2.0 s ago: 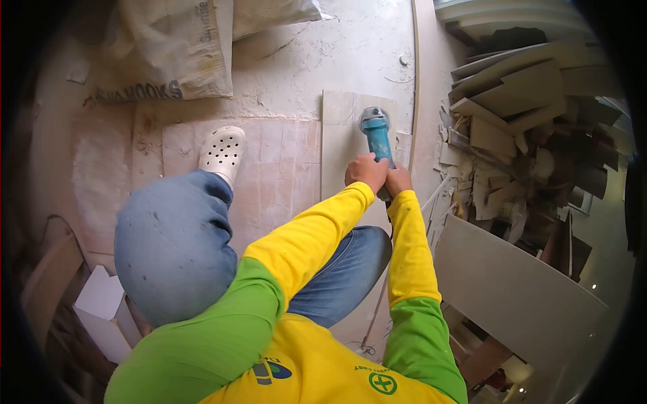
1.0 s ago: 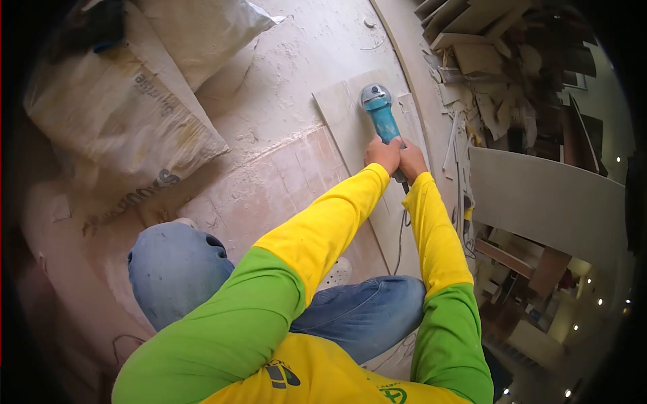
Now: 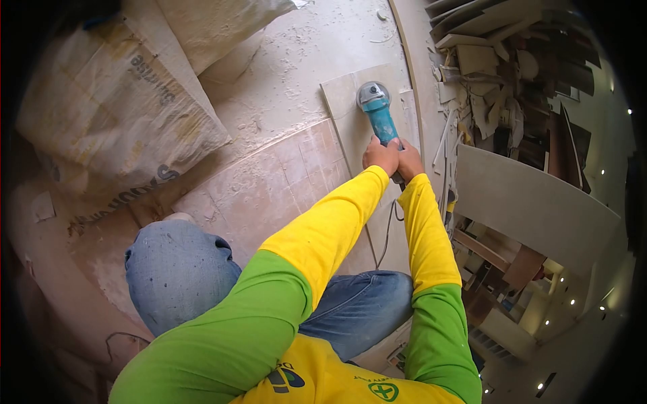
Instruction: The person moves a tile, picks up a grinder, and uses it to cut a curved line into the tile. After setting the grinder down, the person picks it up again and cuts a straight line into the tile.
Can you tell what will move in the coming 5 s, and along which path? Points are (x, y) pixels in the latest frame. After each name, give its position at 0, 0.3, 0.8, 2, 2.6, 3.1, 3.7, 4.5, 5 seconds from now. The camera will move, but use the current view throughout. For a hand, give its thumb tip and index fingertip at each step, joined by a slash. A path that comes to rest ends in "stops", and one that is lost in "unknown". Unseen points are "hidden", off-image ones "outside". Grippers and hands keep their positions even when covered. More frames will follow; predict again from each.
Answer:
teal angle grinder: (380, 119) (379, 120) (375, 121) (370, 128) (366, 128) (362, 126) (358, 122) (361, 125) (356, 126)
left hand: (393, 139)/(380, 139) (391, 140)/(377, 139) (386, 140)/(377, 143) (380, 144)/(370, 151) (376, 143)/(361, 148) (368, 142)/(358, 145) (365, 141)/(355, 141) (371, 144)/(355, 147) (365, 142)/(349, 145)
right hand: (385, 145)/(388, 142) (382, 147)/(387, 143) (377, 148)/(384, 145) (372, 150)/(377, 153) (368, 148)/(371, 157) (365, 148)/(369, 160) (359, 149)/(359, 162) (359, 155)/(352, 157) (357, 151)/(347, 155)

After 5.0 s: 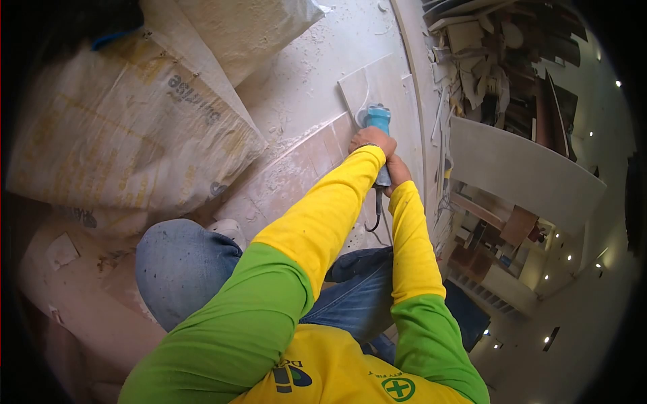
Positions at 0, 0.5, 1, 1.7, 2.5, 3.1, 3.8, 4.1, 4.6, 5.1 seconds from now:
teal angle grinder: (378, 124) (375, 120) (372, 117) (370, 117) (377, 120) (370, 116) (380, 121) (424, 124) (430, 120) (429, 134)
left hand: (389, 139)/(373, 140) (384, 134)/(369, 135) (380, 134)/(370, 135) (378, 135)/(367, 134) (386, 137)/(374, 136) (378, 135)/(369, 133) (392, 139)/(381, 139) (432, 142)/(411, 138) (434, 140)/(419, 127) (440, 151)/(406, 142)
right hand: (381, 146)/(371, 148) (378, 141)/(368, 147) (376, 136)/(366, 140) (374, 138)/(362, 140) (379, 143)/(371, 145) (374, 137)/(363, 140) (386, 148)/(378, 151) (419, 150)/(421, 143) (423, 148)/(425, 138) (420, 170)/(422, 147)

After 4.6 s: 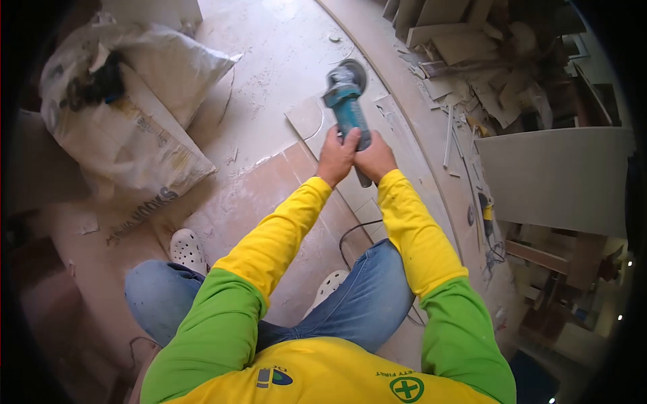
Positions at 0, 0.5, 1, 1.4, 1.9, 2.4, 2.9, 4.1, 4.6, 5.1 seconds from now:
teal angle grinder: (349, 111) (319, 117) (338, 125) (319, 110) (316, 110) (316, 111) (370, 114) (442, 158) (399, 146) (338, 142)
long beige tile: (367, 195) (367, 195) (367, 195) (367, 195) (367, 195) (367, 195) (376, 185) (377, 229) (392, 198) (392, 198)
left hand: (356, 129)/(348, 126) (348, 134)/(320, 141) (355, 133)/(348, 140) (336, 114)/(331, 122) (335, 113)/(330, 124) (334, 116)/(326, 127) (309, 107)/(305, 102) (312, 136)/(309, 132) (342, 160)/(341, 155) (357, 155)/(356, 161)
right hand: (348, 145)/(364, 138) (339, 169)/(346, 143) (358, 157)/(365, 140) (339, 138)/(343, 124) (336, 138)/(342, 123) (334, 139)/(341, 126) (372, 146)/(384, 128) (428, 199)/(440, 189) (402, 184)/(414, 166) (355, 174)/(363, 156)

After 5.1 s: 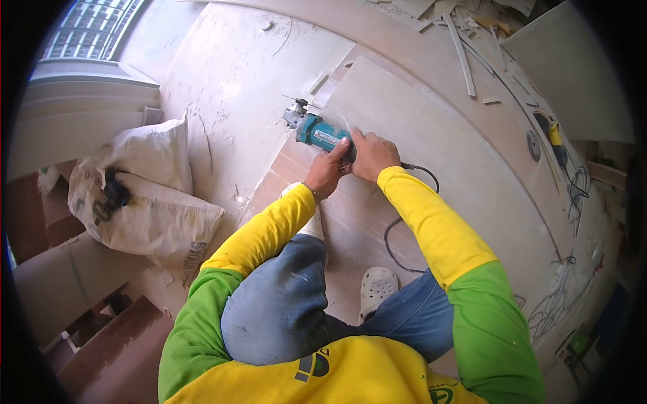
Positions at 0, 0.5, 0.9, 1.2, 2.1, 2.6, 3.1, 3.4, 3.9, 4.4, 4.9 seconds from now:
teal angle grinder: (317, 132) (331, 131) (333, 131) (332, 131) (336, 135) (333, 133) (340, 141) (342, 143) (241, 140) (210, 177) (356, 155)
left hand: (343, 138)/(352, 142) (356, 138)/(363, 145) (356, 139)/(363, 148) (355, 138)/(363, 146) (359, 141)/(367, 150) (357, 140)/(363, 148) (365, 152)/(369, 157) (365, 154)/(369, 159) (278, 150)/(292, 148) (246, 200)/(251, 185) (389, 179)/(382, 178)
right hand: (354, 159)/(357, 134) (362, 158)/(368, 135) (362, 160)/(369, 136) (359, 162)/(368, 139) (364, 163)/(372, 142) (359, 163)/(369, 141) (366, 171)/(375, 146) (367, 176)/(378, 148) (293, 171)/(298, 137) (259, 211)/(268, 176) (385, 193)/(401, 168)

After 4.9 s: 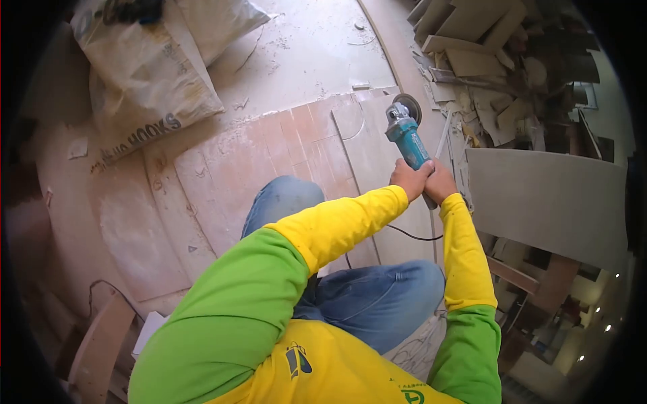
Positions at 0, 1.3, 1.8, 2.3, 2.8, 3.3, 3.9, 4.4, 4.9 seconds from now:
teal angle grinder: (409, 142) (384, 127) (382, 127) stops
left hand: (430, 162)/(405, 164) (403, 134)/(388, 146) (401, 132)/(386, 146) (401, 132)/(386, 145) (399, 132)/(385, 146) (397, 131)/(383, 144) (400, 132)/(385, 145) (403, 132)/(386, 145) (396, 131)/(384, 143)
right hand: (418, 169)/(425, 164) (394, 148)/(401, 142) (392, 147)/(398, 143) (391, 147)/(398, 142) (390, 147)/(396, 141) (387, 147)/(395, 141) (389, 149)/(397, 140) (392, 148)/(398, 142) (386, 146)/(394, 141)

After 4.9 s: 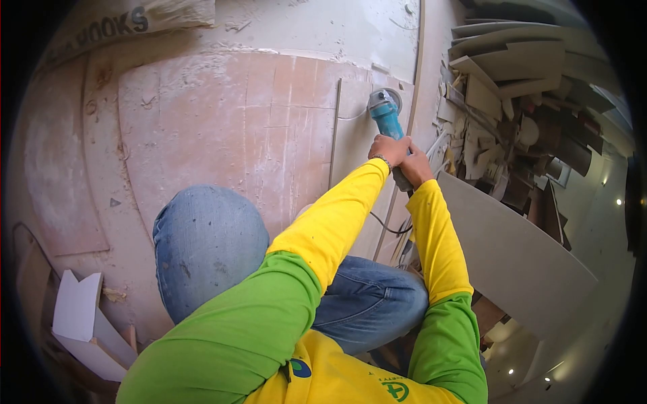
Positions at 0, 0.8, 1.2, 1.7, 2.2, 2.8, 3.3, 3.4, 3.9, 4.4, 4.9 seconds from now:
right hand: (390, 149)/(396, 146) (384, 149)/(394, 146) (396, 155)/(403, 150) (391, 154)/(398, 148) (393, 152)/(400, 143) (389, 148)/(396, 142) (381, 144)/(392, 140) (383, 145)/(393, 142) (397, 160)/(401, 157) (393, 162)/(396, 160) (390, 159)/(393, 157)

